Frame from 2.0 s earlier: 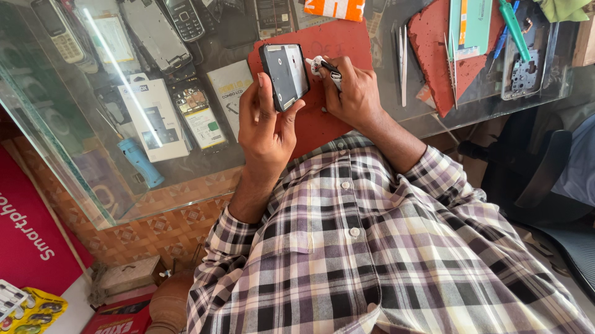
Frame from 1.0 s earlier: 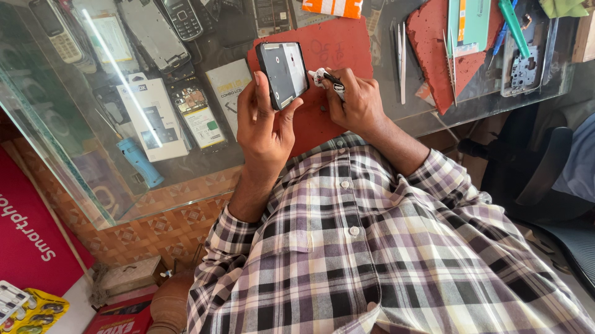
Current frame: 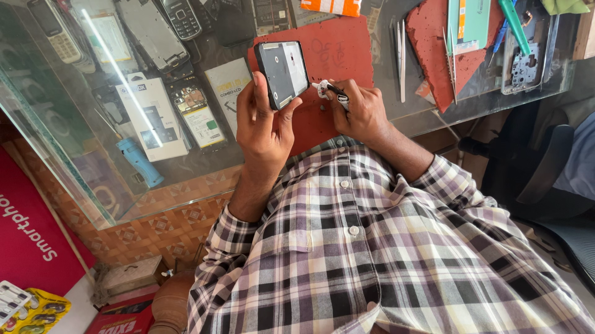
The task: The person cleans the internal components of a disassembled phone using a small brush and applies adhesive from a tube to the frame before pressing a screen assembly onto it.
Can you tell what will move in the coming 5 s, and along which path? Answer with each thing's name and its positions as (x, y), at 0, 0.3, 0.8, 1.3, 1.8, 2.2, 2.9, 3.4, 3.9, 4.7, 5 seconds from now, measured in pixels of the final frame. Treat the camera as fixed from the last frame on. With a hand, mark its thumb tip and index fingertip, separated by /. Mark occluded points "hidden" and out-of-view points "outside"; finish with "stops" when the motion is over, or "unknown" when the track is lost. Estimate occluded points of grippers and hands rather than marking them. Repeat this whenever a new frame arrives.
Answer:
black and silver phone frame: (283, 73) (283, 73) (265, 80) (295, 94) (305, 88) (306, 97) (316, 100) stops
adhesive tube with white nozzle: (335, 93) (336, 95) (368, 79) (342, 97) (372, 72) (360, 73) (344, 65) (343, 67) (344, 70) (345, 80) (345, 84)
left hand: (299, 99)/(263, 74) (298, 99)/(264, 75) (221, 127)/(206, 78) (223, 108)/(273, 93) (266, 89)/(285, 79) (285, 95)/(293, 103) (314, 96)/(307, 107) stops
right hand: (330, 93)/(335, 88) (330, 94)/(336, 89) (367, 76)/(360, 82) (340, 97)/(332, 99) (371, 67)/(363, 72) (361, 68)/(350, 65) (338, 64)/(346, 61) (337, 65)/(345, 64) (336, 69)/(345, 69) (340, 78)/(347, 77) (340, 83)/(347, 80)

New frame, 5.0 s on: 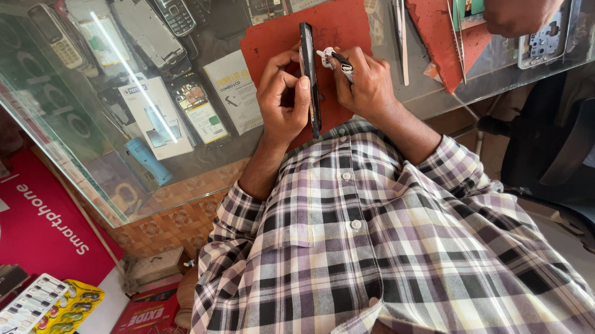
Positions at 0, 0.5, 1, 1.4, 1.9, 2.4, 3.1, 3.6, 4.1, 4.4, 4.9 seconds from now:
black and silver phone frame: (310, 81) (308, 79) (309, 79) (310, 78) (310, 78) (310, 78) (309, 79) (309, 79) (309, 78) (308, 78) (285, 56)
adhesive tube with white nozzle: (338, 61) (339, 68) (341, 76) (342, 83) (343, 93) (344, 101) (345, 113) (344, 119) (345, 124) (346, 126) (366, 93)
left hand: (306, 78)/(301, 91) (305, 77)/(300, 89) (305, 76)/(300, 89) (306, 76)/(301, 89) (306, 76)/(301, 89) (304, 76)/(299, 90) (305, 77)/(300, 90) (304, 77)/(298, 91) (305, 78)/(299, 90) (304, 77)/(298, 91) (263, 65)/(274, 67)
right hand: (333, 61)/(340, 57) (333, 68)/(340, 60) (335, 77)/(342, 72) (339, 83)/(343, 76) (345, 92)/(343, 84) (341, 101)/(345, 94) (343, 114)/(342, 103) (347, 120)/(341, 109) (349, 124)/(343, 116) (346, 129)/(343, 120) (359, 89)/(361, 93)

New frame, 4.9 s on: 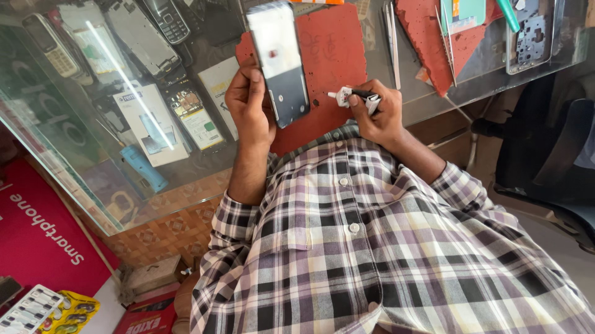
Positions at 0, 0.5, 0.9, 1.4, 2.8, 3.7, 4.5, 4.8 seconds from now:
black and silver phone frame: (278, 63) (269, 55) (270, 55) (272, 56) (271, 55) (277, 65) (282, 85) (280, 74)
adhesive tube with white nozzle: (359, 98) (335, 104) (335, 102) (335, 102) (338, 97) (351, 85) (372, 87) (352, 93)
left hand: (257, 73)/(267, 74) (253, 71)/(259, 66) (254, 72)/(261, 66) (254, 72)/(265, 69) (255, 71)/(264, 66) (256, 73)/(267, 73) (300, 71)/(285, 54) (365, 97)/(369, 75)
right hand: (352, 94)/(355, 98) (327, 104)/(330, 98) (326, 103)/(331, 96) (329, 103)/(333, 97) (331, 96)/(337, 93) (345, 80)/(349, 85) (377, 85)/(378, 69) (366, 83)/(354, 77)

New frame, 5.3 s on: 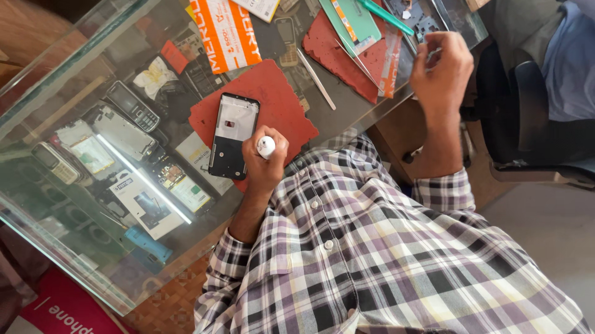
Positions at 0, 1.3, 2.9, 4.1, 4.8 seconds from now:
black and silver phone frame: (233, 135) (233, 135) (236, 126) (254, 168) (268, 175)
phone screen assembly with green back and printed front film: (351, 19) (351, 19) (362, 16) (284, 136) (272, 143)
left hand: (282, 139)/(279, 148) (293, 156)/(288, 118) (252, 158)/(200, 146) (238, 216)/(184, 153) (267, 218)/(201, 162)
right hand: (425, 47)/(428, 43) (365, 115)/(367, 110) outside (323, 175)/(294, 108) (311, 179)/(283, 117)

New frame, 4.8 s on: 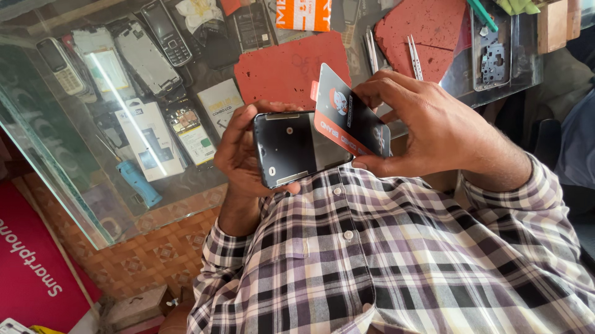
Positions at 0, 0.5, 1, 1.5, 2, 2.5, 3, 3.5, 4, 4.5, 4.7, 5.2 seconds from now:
black and silver phone frame: (302, 147) (277, 135) (290, 136) (284, 135) (283, 139) (282, 139) (280, 140) (311, 140) (288, 138) (287, 138) (297, 141) (301, 141)
phone screen assembly with green back and printed front film: (352, 113) (305, 146) (298, 137) (291, 144) (284, 151) (283, 153) (283, 152) (298, 144) (277, 142) (278, 143) (289, 146) (295, 145)
left hand: (299, 190)/(256, 109) (306, 170)/(270, 90) (307, 172)/(269, 92) (311, 172)/(271, 90) (314, 173)/(276, 93) (316, 174)/(277, 92) (315, 174)/(275, 93) (277, 144)/(271, 80) (242, 123)/(247, 76) (235, 121)/(246, 75) (234, 117)/(252, 74) (240, 116)/(259, 77)
right hand: (360, 165)/(354, 91) (341, 173)/(322, 97) (338, 167)/(329, 90) (336, 169)/(323, 95) (333, 174)/(317, 99) (332, 181)/(308, 119) (332, 182)/(304, 130) (366, 215)/(314, 109) (342, 188)/(339, 159) (337, 191)/(338, 158) (345, 183)/(348, 150) (347, 161)/(356, 158)

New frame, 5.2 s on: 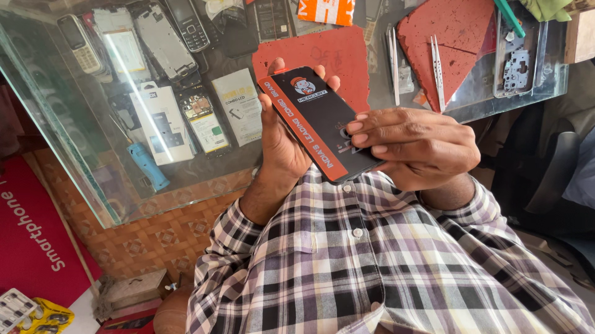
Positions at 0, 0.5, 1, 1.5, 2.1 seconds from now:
black and silver phone frame: (322, 127) (318, 122) (297, 109) (328, 133) (314, 113)
phone screen assembly with green back and printed front film: (324, 124) (320, 118) (297, 107) (328, 136) (315, 118)
left hand: (260, 99)/(281, 62) (267, 101)/(273, 57) (269, 94)/(283, 62) (330, 140)/(330, 119) (294, 133)/(292, 121)
right hand: (369, 149)/(378, 147) (355, 160)/(366, 152) (335, 159)/(329, 153) (352, 140)/(366, 114) (351, 112)/(355, 106)

